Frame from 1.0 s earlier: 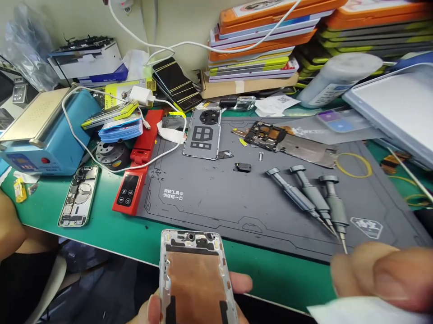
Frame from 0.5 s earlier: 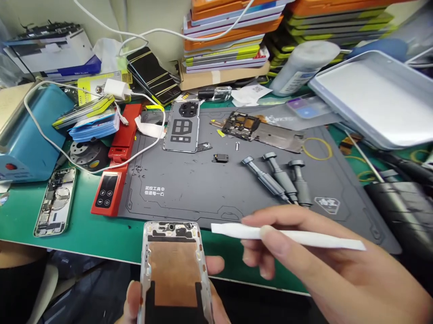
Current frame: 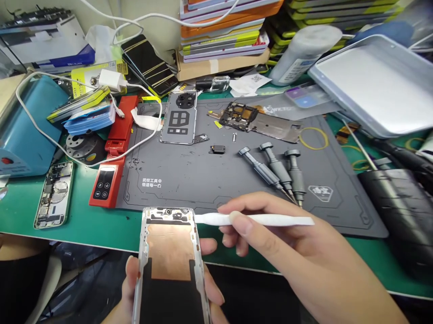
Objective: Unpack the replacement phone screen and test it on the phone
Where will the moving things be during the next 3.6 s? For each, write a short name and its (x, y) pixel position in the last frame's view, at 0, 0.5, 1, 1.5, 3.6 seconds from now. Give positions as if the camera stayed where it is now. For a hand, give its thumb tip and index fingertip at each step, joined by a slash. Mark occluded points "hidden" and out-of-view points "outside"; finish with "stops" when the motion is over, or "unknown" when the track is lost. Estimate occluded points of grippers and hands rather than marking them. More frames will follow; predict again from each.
disassembled phone frame with copper foil: (170, 281) (173, 295) (173, 295) (173, 295) (190, 305)
folded white cleaning wipe: (256, 220) (268, 241) (280, 274) (279, 276) (292, 270)
left hand: (122, 258)/(202, 242) (133, 256)/(214, 266) unknown
right hand: (225, 211)/(216, 220) (234, 228)/(232, 250) (232, 250)/(245, 289) (236, 249)/(245, 291) (249, 251)/(247, 277)

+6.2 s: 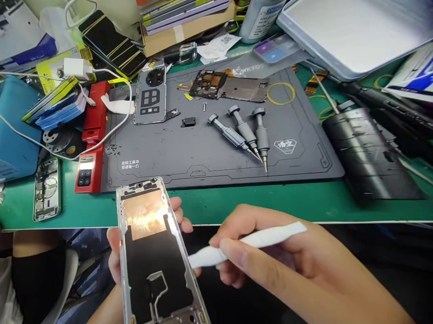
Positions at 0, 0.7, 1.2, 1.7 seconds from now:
folded white cleaning wipe: (248, 243) (254, 254) (248, 240) (268, 265)
left hand: (108, 225)/(174, 202) (105, 229)/(168, 201) (104, 244)/(171, 206) (106, 227)/(164, 198)
right hand: (209, 232)/(219, 266) (212, 242)/(222, 278) (213, 237)/(221, 270) (227, 253)/(221, 282)

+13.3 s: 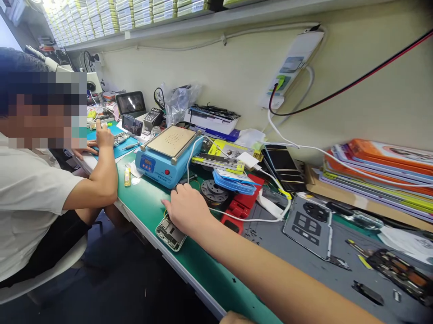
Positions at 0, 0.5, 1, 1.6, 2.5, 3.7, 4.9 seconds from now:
right hand: (166, 206)/(169, 196) (138, 229)/(140, 218) (153, 214)/(151, 216) outside outside unknown

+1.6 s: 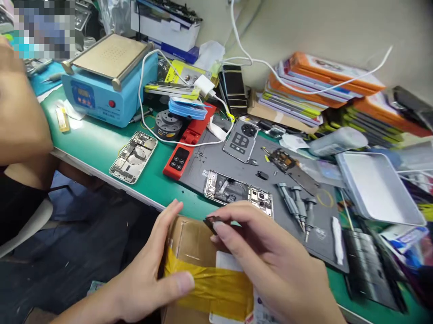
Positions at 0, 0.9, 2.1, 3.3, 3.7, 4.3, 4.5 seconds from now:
cardboard box with yellow tape: (210, 274) (244, 291) hidden hidden (239, 274) (224, 311) (214, 323)
small dark razor blade: (211, 224) hidden hidden (355, 309) outside hidden hidden
left hand: (190, 271)/(178, 204) (197, 289)/(174, 216) unknown
right hand: (217, 223)/(206, 223) (206, 289)/(189, 283) outside/(344, 301) (362, 310)/outside outside (312, 312)/outside (246, 318)/outside

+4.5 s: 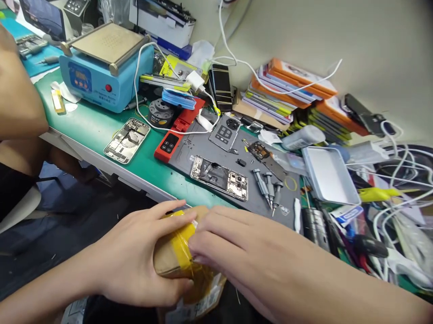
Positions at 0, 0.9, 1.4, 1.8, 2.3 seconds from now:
cardboard box with yellow tape: (189, 265) (196, 270) (198, 268) (200, 268) (209, 268)
left hand: (188, 290)/(210, 223) (205, 299)/(224, 248) (205, 295)/(226, 242) (201, 298)/(235, 238) (192, 294)/(221, 223)
right hand: (213, 255)/(201, 272) (214, 268)/(214, 287) (217, 265)/(213, 280) (221, 270)/(222, 284) (252, 255)/(241, 272)

